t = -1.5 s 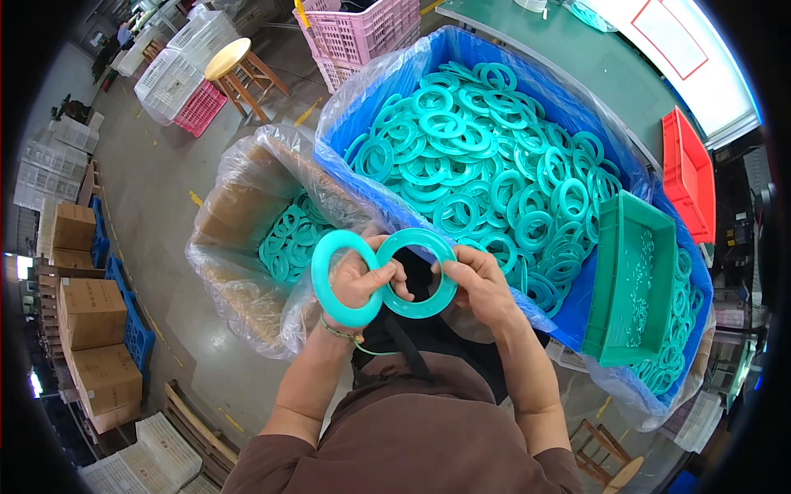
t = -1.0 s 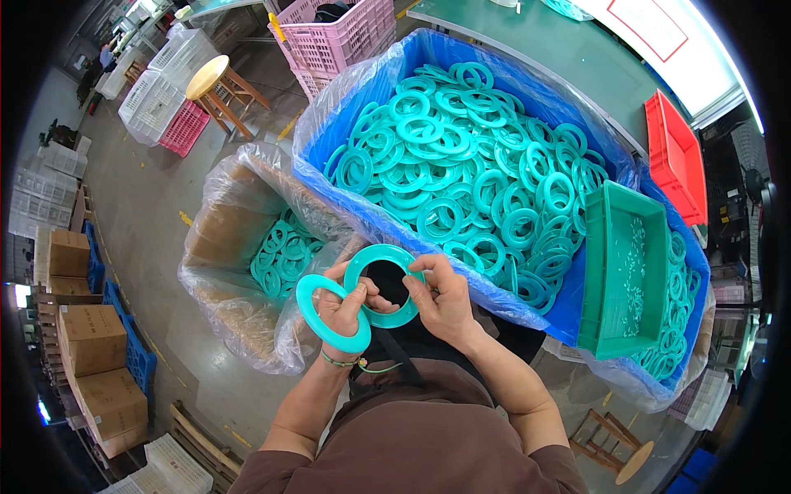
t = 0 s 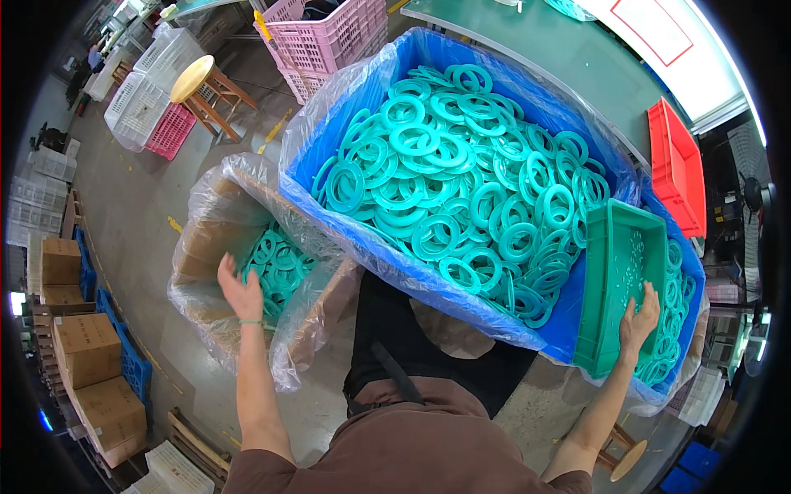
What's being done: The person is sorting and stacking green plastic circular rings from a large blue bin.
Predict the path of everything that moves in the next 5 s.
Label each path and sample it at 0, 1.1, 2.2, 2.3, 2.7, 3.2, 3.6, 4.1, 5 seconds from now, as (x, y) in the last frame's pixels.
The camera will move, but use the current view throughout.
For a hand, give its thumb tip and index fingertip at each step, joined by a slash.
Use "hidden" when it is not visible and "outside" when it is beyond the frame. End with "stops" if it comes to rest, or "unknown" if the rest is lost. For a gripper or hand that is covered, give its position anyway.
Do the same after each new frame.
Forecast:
stack of green plastic rings: hidden hidden (447, 120) (457, 95) (398, 148) (377, 175) (400, 184) (413, 214) (418, 258)
left hand: (250, 271)/(227, 255) (393, 193)/(393, 154) (380, 157)/(376, 146) (378, 154)/(374, 144) (386, 188)/(380, 169) (357, 188)/(371, 189) (391, 188)/(380, 179) (405, 216)/(400, 195) (417, 263)/(409, 231)
right hand: (634, 308)/(643, 286) (425, 165)/(419, 150) (447, 136)/(449, 124) (456, 112)/(460, 104) (401, 141)/(421, 130) (379, 180)/(398, 156) (404, 192)/(428, 165) (448, 195)/(454, 185) (541, 202)/(531, 190)

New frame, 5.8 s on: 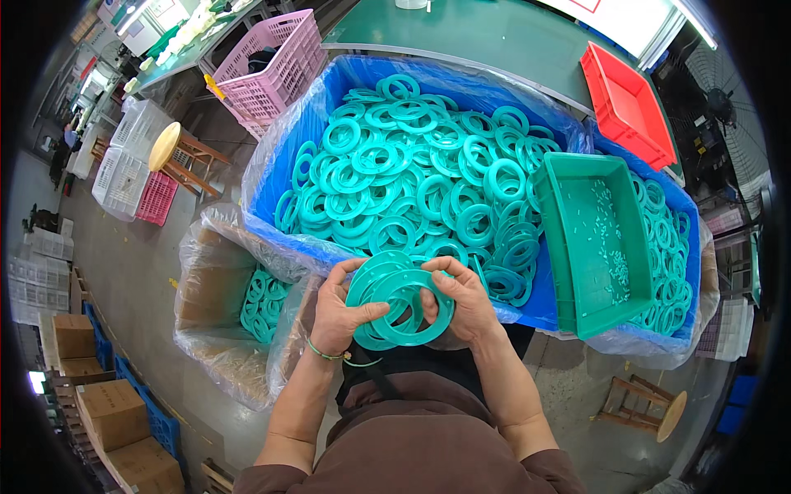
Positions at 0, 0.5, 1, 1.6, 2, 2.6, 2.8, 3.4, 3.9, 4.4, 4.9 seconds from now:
stack of green plastic rings: (398, 300) (398, 312) (404, 312) (387, 284) (403, 298) (404, 306) (405, 322) (398, 335) (394, 343) (404, 338) (388, 301)
left hand: (389, 305)/(369, 261) (404, 313)/(383, 271) (403, 299)/(404, 273) (361, 270)/(369, 253) (388, 305)/(394, 270) (384, 293)/(394, 280) (385, 310)/(394, 287) (380, 317)/(395, 296) (383, 327)/(396, 302) (399, 330)/(411, 303) (352, 309)/(364, 276)
right hand: (435, 272)/(426, 268) (418, 283)/(417, 264) (428, 276)/(435, 266) (425, 296)/(432, 285) (443, 263)/(445, 266) (429, 267)/(426, 247) (432, 268)/(434, 270) (418, 295)/(421, 301) (423, 311)/(421, 296) (411, 285)/(403, 281) (449, 276)/(434, 276)

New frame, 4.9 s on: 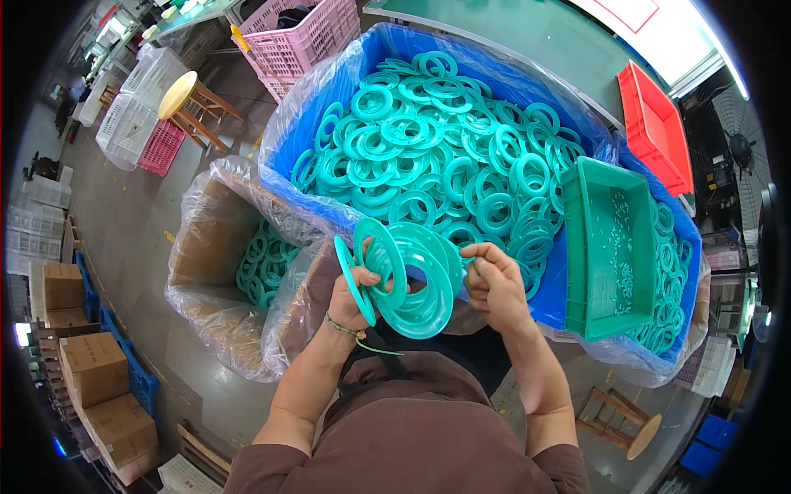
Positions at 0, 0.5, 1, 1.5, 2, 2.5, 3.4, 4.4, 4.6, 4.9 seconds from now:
stack of green plastic rings: (409, 277) (410, 282) (415, 265) (435, 259) (375, 259) (334, 266) (371, 291) (380, 298) (378, 293) (371, 291)
small bunch of green plastic rings: (355, 282) (364, 298) (382, 296) (410, 273) (286, 242) hidden hidden hidden hidden hidden
left hand: (371, 281)/(385, 248) (381, 288)/(393, 249) (395, 283)/(385, 229) (396, 288)/(405, 238) (339, 276)/(348, 230) (328, 281)/(306, 235) (366, 300)/(351, 239) (382, 301)/(372, 248) (379, 294)/(373, 249) (349, 294)/(354, 250)
right hand: (476, 260)/(461, 257) (458, 273)/(453, 262) (448, 281)/(456, 260) (413, 292)/(424, 292) (284, 266)/(299, 260) (356, 265)/(365, 245) (379, 288)/(395, 302) (397, 305)/(404, 288) (398, 282)/(400, 271) (436, 255)/(418, 256)

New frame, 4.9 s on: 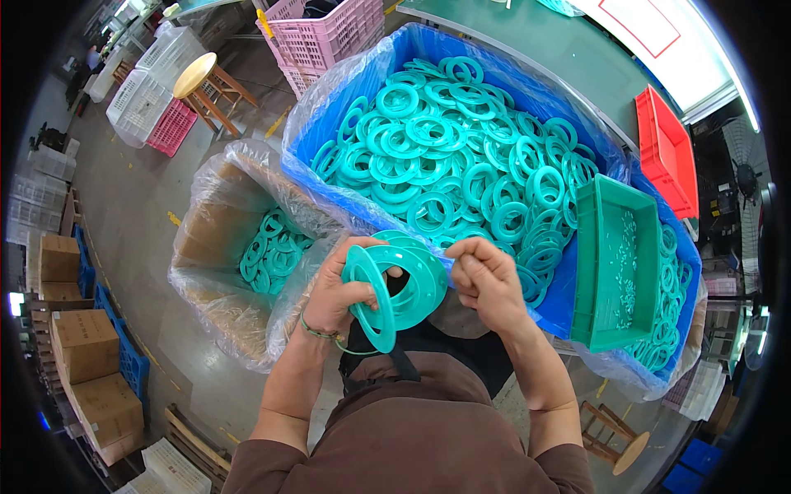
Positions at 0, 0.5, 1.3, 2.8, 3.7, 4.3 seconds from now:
stack of green plastic rings: (395, 288) (403, 298) (397, 286) (389, 282) (381, 281) (391, 261)
left hand: (374, 289)/(382, 246) (392, 297)/(405, 261) (376, 291)/(386, 247) (368, 281)/(377, 242) (371, 279)/(376, 240) (374, 257)/(370, 238)
right hand: (463, 257)/(446, 256) (420, 296)/(429, 297) (468, 260)/(452, 260) (468, 288)/(456, 288) (482, 303)/(495, 271) (435, 305)/(445, 276)

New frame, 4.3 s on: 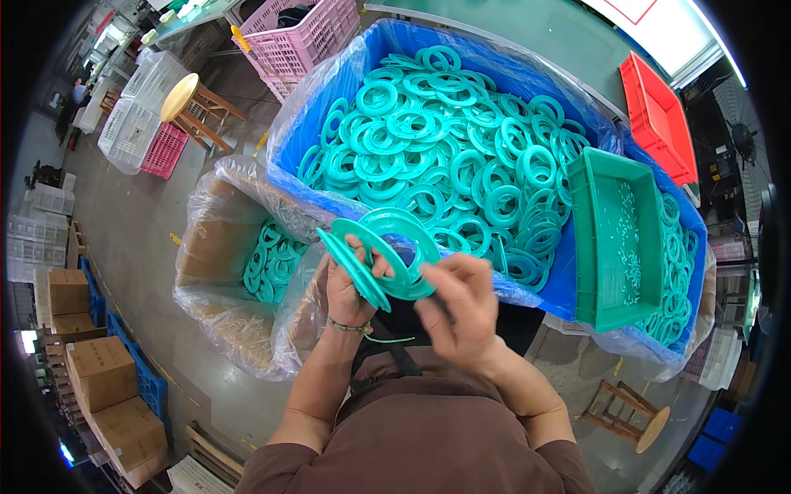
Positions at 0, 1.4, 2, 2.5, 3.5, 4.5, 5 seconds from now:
stack of green plastic rings: (379, 258) (418, 297) (407, 292) (416, 303) (364, 285) (386, 322) (251, 277)
left hand: (362, 256)/(356, 238) (397, 294)/(394, 283) (399, 290)/(393, 275) (410, 295)/(417, 266) (380, 276)/(365, 270) (394, 330)/(384, 315) (246, 280)/(228, 264)
right hand: (423, 299)/(427, 268) (445, 253)/(441, 256) (434, 281)/(433, 259) (440, 297)/(442, 283) (457, 267)/(442, 267) (567, 257)/(561, 246) (615, 246)/(626, 231)

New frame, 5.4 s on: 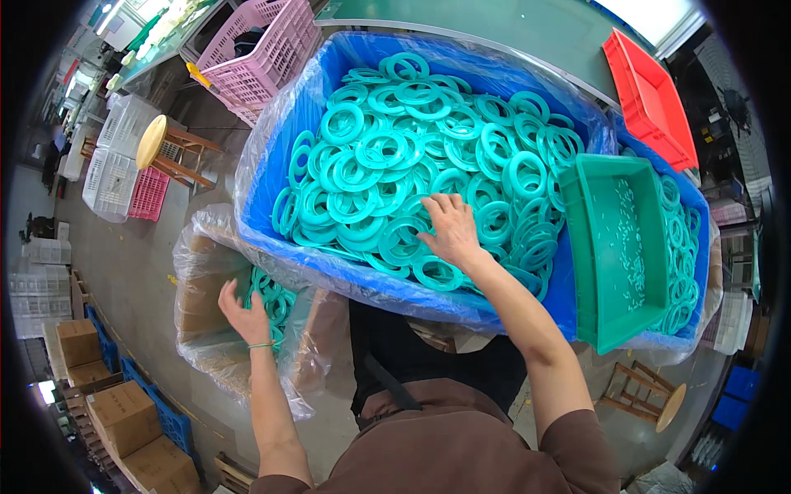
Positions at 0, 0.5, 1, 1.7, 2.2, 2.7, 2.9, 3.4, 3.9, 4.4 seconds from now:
stack of green plastic rings: (403, 242) (414, 226) (394, 158) (391, 178) (424, 183) (430, 196) (429, 203) (424, 236) (420, 250) (422, 248)
few green plastic rings: hidden hidden hidden (350, 196) (314, 187) (313, 203) stops
left hand: (254, 294)/(235, 282) (366, 158)/(348, 143) (369, 164)/(369, 149) (354, 187)/(348, 183) (303, 177)/(300, 180) (376, 227)/(374, 210) (373, 222)/(368, 207) (394, 243)/(390, 231) (391, 239)/(393, 228) (390, 237)/(389, 229)
right hand: (424, 236)/(426, 204) (425, 219)/(421, 209) (408, 153)/(418, 139) (409, 173)/(410, 156) (433, 176)/(440, 163) (438, 190)/(441, 175) (434, 197)/(433, 180) (430, 233)/(433, 208) (421, 251)/(432, 219) (439, 245)/(433, 224)

